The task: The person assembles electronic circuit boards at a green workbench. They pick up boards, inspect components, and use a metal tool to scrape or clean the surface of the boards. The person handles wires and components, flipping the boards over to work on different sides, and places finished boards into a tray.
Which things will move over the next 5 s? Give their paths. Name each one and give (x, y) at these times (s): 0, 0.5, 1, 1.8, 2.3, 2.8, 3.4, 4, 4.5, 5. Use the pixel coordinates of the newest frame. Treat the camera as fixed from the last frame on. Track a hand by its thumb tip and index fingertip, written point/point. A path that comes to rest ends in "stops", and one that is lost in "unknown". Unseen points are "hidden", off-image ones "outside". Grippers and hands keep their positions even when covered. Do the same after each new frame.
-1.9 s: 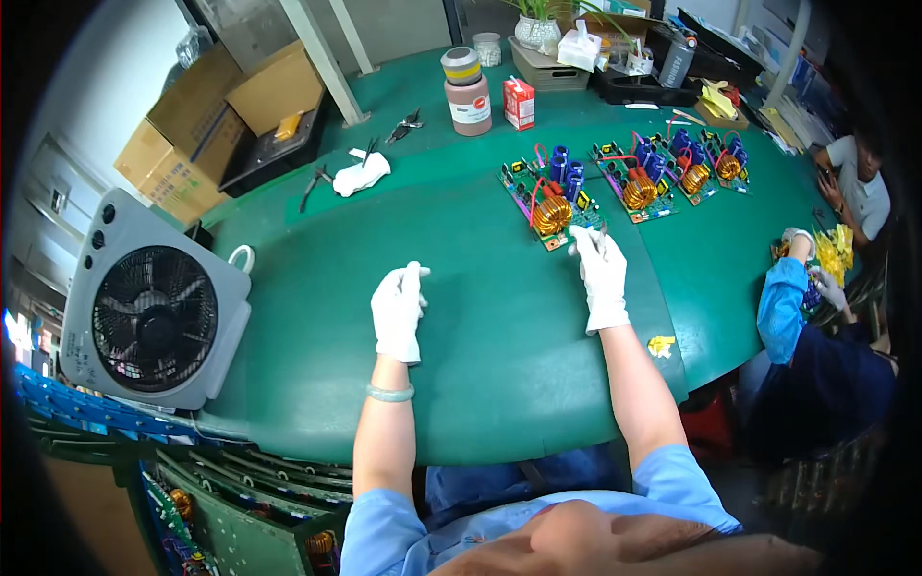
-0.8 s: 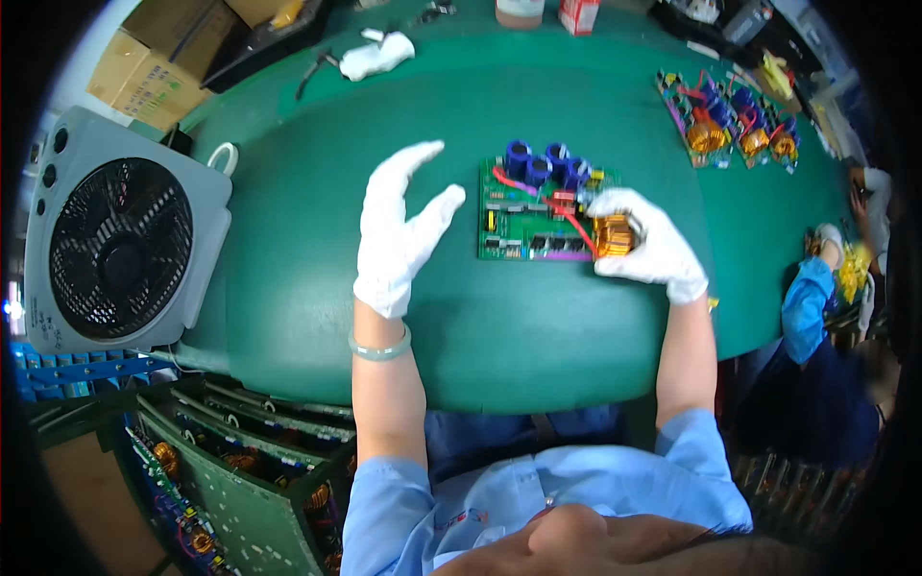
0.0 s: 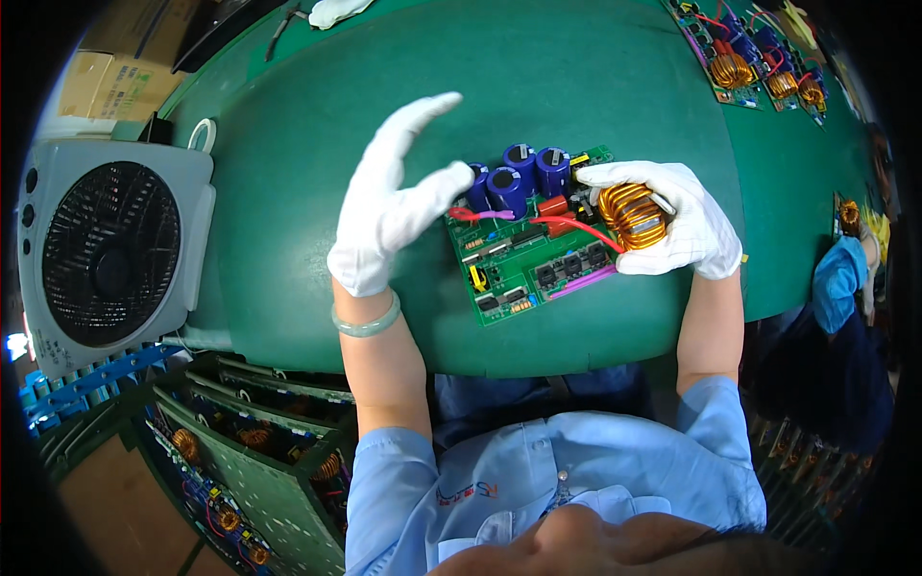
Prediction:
green circuit board with copper coil and blue capacitors: (545, 233) (553, 223) stops
flat metal scraper tool: (661, 203) (659, 195) (663, 194) (669, 172) (672, 173) (671, 174) (674, 174) (673, 174) hidden hidden
left hand: (469, 174)/(449, 104) (540, 252)/(515, 141) (542, 225)/(515, 142) (474, 193)/(463, 110) (497, 239)/(483, 125) (357, 123)/(380, 99) (472, 189)/(477, 197) (485, 213)/(481, 210) (506, 224)/(489, 187) (505, 207)/(472, 127)
right hand: (623, 267)/(594, 178) (617, 256)/(593, 175) (625, 255)/(601, 175) (630, 240)/(606, 160) (633, 239)/(608, 163) (632, 241)/(608, 163) (633, 243)/(609, 161) (632, 241)/(610, 164) (621, 235)/(597, 162) (619, 234)/(597, 166)

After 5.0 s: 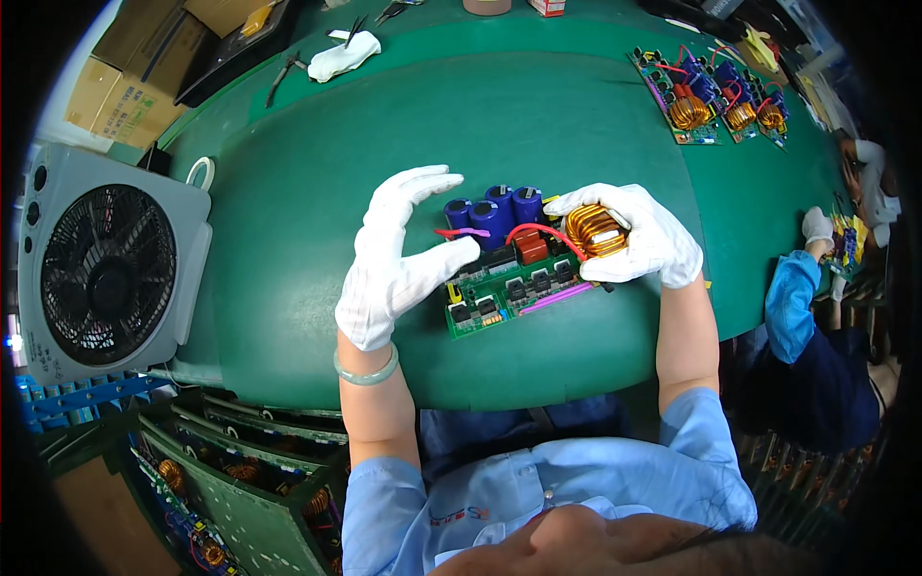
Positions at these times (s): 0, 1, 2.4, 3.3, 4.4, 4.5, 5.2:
green circuit board with copper coil and blue capacitors: (521, 262) (491, 194) (515, 238) (510, 241) (512, 249) (525, 266) (546, 323)
flat metal scraper tool: hidden hidden hidden hidden (626, 163) (629, 163) (531, 236)
left hand: (480, 254)/(452, 184) (469, 246)/(469, 200) (496, 223)/(490, 165) (474, 265)/(498, 239) (480, 248)/(463, 195) (489, 261)/(470, 209) (516, 299)/(502, 243)
right hand: (582, 273)/(561, 214) (577, 166)/(571, 132) (572, 222)/(585, 233) (600, 239)/(583, 240) (588, 171)/(578, 164) (577, 182)/(576, 173) (522, 274)/(543, 243)

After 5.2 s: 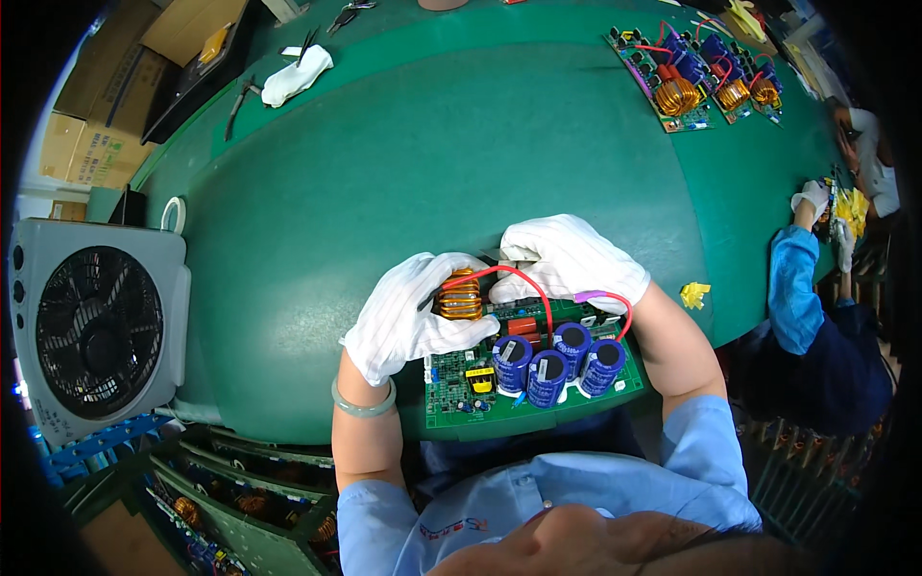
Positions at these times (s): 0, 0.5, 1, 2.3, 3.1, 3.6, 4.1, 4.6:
green circuit board with copper coil and blue capacitors: (529, 353) (529, 352) (527, 349) (521, 346) (495, 324) (475, 331) (451, 330) (462, 321)
flat metal scraper tool: (507, 258) (498, 251) (538, 271) (562, 237) (566, 214) (563, 250) (526, 253) (571, 250)
left hand: (494, 331)/(475, 270) (491, 327)/(472, 270) (491, 327)/(469, 273) (479, 322)/(465, 272) (455, 308)/(448, 268) (451, 309)/(445, 267) (427, 295)/(427, 259) (431, 266)/(443, 259)
right hand: (498, 301)/(521, 263) (507, 269)/(513, 258) (546, 287)/(574, 258) (560, 279)/(580, 254) (561, 239)/(588, 228) (560, 280)/(574, 268) (533, 283)/(550, 273) (576, 310)/(575, 278)

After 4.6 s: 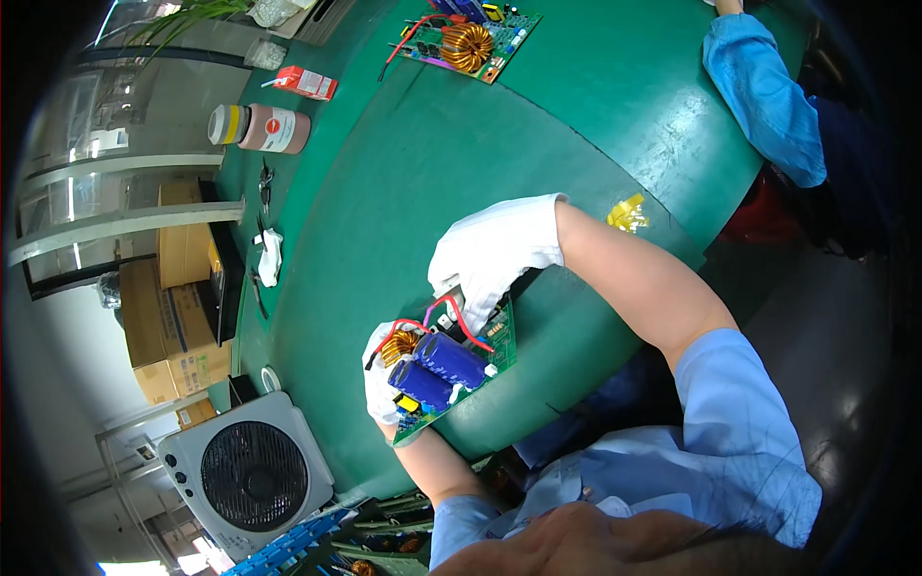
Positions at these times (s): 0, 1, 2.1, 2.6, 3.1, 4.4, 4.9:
green circuit board with copper coil and blue capacitors: (442, 363) (458, 365) (456, 360) (449, 352) (417, 326) (425, 322) (431, 315)
flat metal scraper tool: (448, 284) (458, 293) (445, 231) (433, 205) (450, 197) (473, 220) (476, 215)
left hand: (391, 344)/(406, 329) (426, 360)/(415, 329) (418, 359)/(415, 329) (410, 355)/(393, 328) (392, 337)/(378, 326) (354, 346)/(381, 337) (398, 341)/(383, 329)
right hand: (478, 328)/(476, 296) (472, 328)/(480, 299) (463, 256)/(439, 249) (417, 229)/(424, 222) (431, 237)/(433, 224) (478, 254)/(466, 237) (480, 251)/(467, 232)

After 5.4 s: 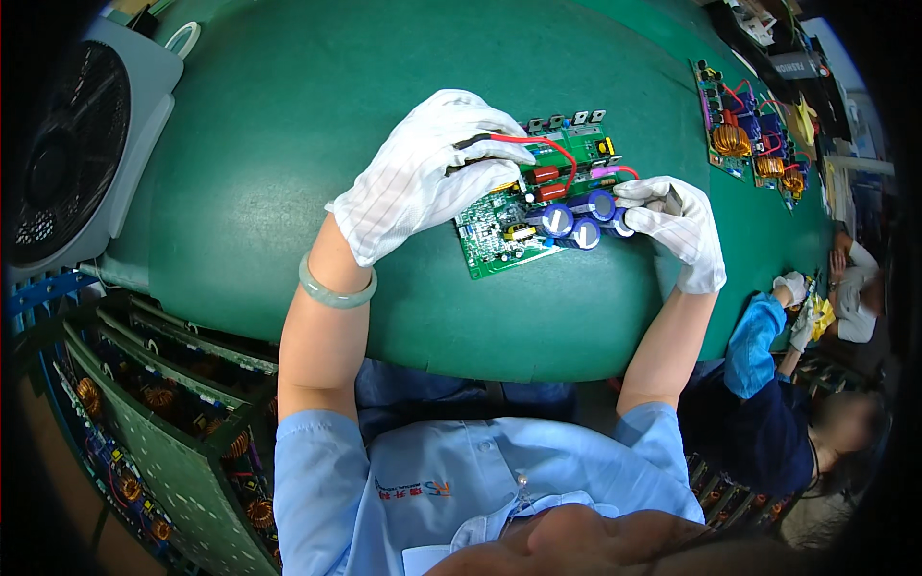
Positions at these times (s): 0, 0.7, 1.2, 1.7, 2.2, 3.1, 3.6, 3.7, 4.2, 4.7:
green circuit board with copper coil and blue capacitors: (539, 194) (538, 194) (536, 193) (535, 192) (531, 192) (535, 190) (538, 192) (539, 190) (554, 212) (518, 174)
flat metal scraper tool: (660, 203) (659, 203) (657, 204) (658, 205) (662, 216) (651, 216) (648, 217) (645, 214) (685, 158) (658, 144)
left hand: (507, 179)/(524, 155) (505, 178)/(518, 154) (479, 135)/(492, 120) (474, 139)/(485, 122) (426, 96)/(438, 86) (477, 177)/(506, 137) (506, 196)/(524, 146) (506, 197)/(521, 147) (486, 159)/(502, 164) (434, 180)/(415, 145)
right hand: (630, 216)/(623, 188) (627, 216)/(620, 188) (627, 214)/(618, 187) (626, 216)/(618, 186) (621, 244)/(615, 191) (618, 247)/(610, 190) (614, 249)/(604, 189) (613, 248)/(607, 190) (656, 158)/(627, 147) (641, 152)/(612, 139)

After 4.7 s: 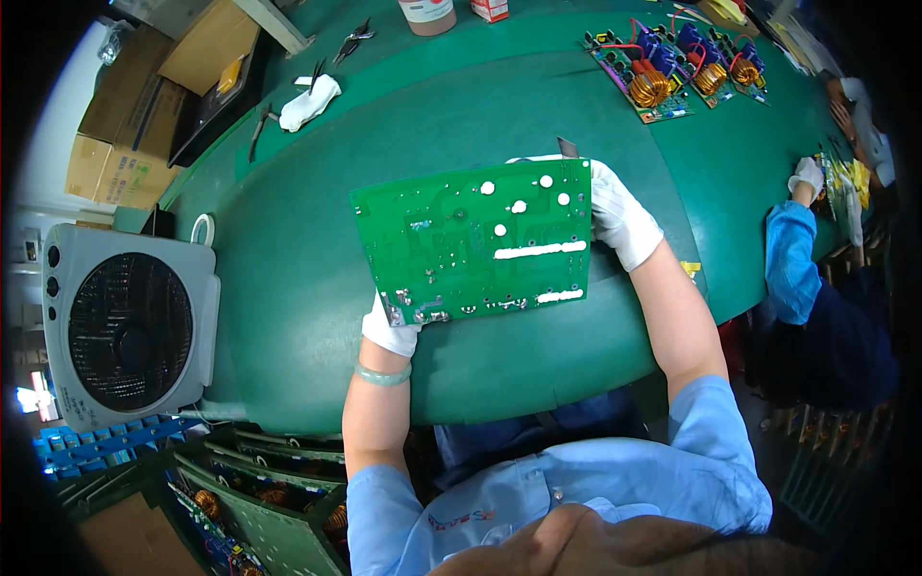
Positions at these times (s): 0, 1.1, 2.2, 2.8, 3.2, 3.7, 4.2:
green circuit board with copper coil and blue capacitors: (478, 242) (426, 207) (313, 203) (317, 195) (304, 203) (272, 228) (382, 179)
flat metal scraper tool: (569, 150) (555, 151) (536, 144) (509, 213) (486, 269) (431, 341) (613, 152)
left hand: (425, 275)/(404, 253) (387, 248)/(403, 231) (298, 241)/(315, 237) (288, 240)/(311, 219) (275, 252)/(306, 229) (263, 275)/(276, 266) (323, 227)/(355, 211)
right hand: (555, 168)/(534, 171) (550, 160)/(542, 141) (523, 146)/(506, 134) (535, 430)/(516, 428) (474, 275)/(456, 269) (412, 354)/(414, 359) (592, 159)/(565, 157)

